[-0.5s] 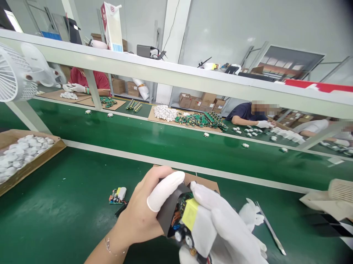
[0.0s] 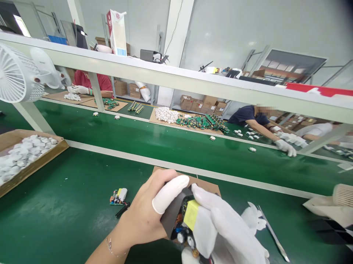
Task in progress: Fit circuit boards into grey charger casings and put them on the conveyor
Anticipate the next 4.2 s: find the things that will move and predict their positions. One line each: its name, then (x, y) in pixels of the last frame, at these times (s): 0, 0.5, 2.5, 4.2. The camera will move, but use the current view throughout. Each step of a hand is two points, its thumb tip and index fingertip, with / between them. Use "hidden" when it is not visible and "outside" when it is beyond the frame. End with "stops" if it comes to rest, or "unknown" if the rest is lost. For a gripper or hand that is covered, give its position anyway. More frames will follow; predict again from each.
grey charger casing: (175, 211) (173, 194) (168, 165) (111, 211)
left hand: (184, 211)/(189, 176) (182, 203)/(187, 171) (157, 156)/(171, 157) (94, 204)/(110, 194)

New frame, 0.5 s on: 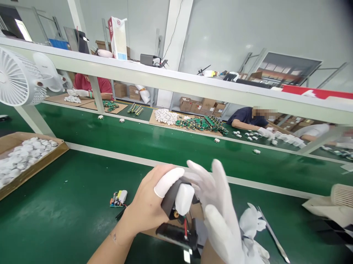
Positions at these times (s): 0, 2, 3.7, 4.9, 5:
circuit board with white pad and black plug plate: (183, 201) hidden hidden (154, 213) (154, 214)
grey charger casing: (173, 195) (168, 167) (111, 213) (148, 215) (148, 216)
left hand: (182, 203)/(186, 172) (158, 158)/(171, 159) (95, 206)/(110, 196) (143, 218)/(158, 199) (142, 218)/(157, 199)
right hand: (206, 209)/(205, 168) (239, 179)/(208, 157) (207, 200)/(188, 182) (162, 206)/(161, 216) (161, 204)/(161, 215)

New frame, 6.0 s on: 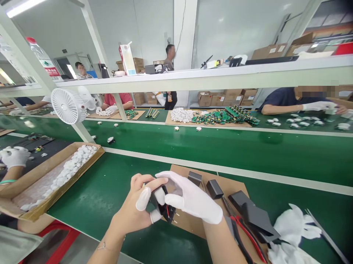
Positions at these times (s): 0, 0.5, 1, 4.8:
circuit board with white pad and black plug plate: (161, 197) (159, 197) (164, 204) (188, 181)
grey charger casing: (157, 198) (155, 198) (155, 198) (183, 178)
right hand: (165, 198)/(156, 179) (168, 197)/(153, 174) (154, 200)/(147, 186) (184, 168)/(177, 154)

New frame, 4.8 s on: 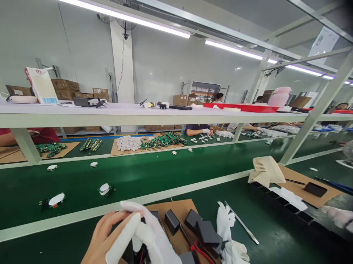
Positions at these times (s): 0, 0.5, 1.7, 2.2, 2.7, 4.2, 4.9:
circuit board with white pad and black plug plate: (138, 246) (140, 232) hidden (89, 194) (128, 193) stops
grey charger casing: (130, 246) (133, 231) hidden (84, 195) (128, 195) stops
circuit board with white pad and black plug plate: (56, 200) (56, 200) (56, 200) (56, 200) (126, 188) (178, 224) (106, 249)
right hand: (131, 228)/(121, 205) (131, 215)/(126, 198) (190, 196)/(177, 173) unknown

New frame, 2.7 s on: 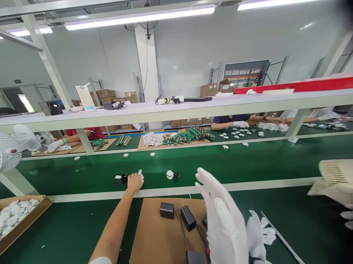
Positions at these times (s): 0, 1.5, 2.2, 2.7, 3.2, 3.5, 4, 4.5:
circuit board with white pad and black plug plate: (140, 177) (161, 216) (127, 224) (126, 224) (124, 221) (130, 215) (194, 209) (187, 212)
grey charger casing: (167, 210) (167, 210) (167, 210) (167, 210) (167, 210) (167, 210) (167, 210) (160, 206)
left hand: (146, 174)/(144, 172) (141, 186)/(160, 183) outside/(41, 262) outside/(95, 252) (127, 228)/(124, 228) (125, 214)/(135, 224) (166, 218)/(163, 198) (161, 212)/(157, 202)
right hand: (200, 195)/(200, 177) (170, 192)/(167, 185) (155, 221)/(154, 211) (124, 227)/(130, 219) (128, 226)/(131, 212) (152, 225)/(160, 196) (189, 208)/(198, 191) (191, 210)/(190, 196)

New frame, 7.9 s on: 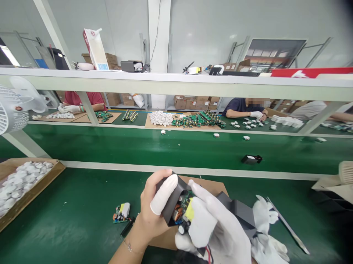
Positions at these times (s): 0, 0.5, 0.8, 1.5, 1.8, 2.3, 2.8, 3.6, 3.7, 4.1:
circuit board with white pad and black plug plate: hidden hidden hidden (182, 201) (187, 199) (179, 186) hidden hidden hidden hidden
grey charger casing: (172, 198) (173, 196) (173, 195) (173, 191) (177, 189) (175, 185) (163, 168) (115, 173) (123, 181) (117, 177)
left hand: (186, 208)/(176, 178) (180, 200)/(175, 176) (177, 197)/(174, 176) (181, 200)/(174, 173) (184, 198)/(180, 171) (182, 201)/(182, 169) (150, 160)/(165, 157) (121, 177)/(121, 168) stops

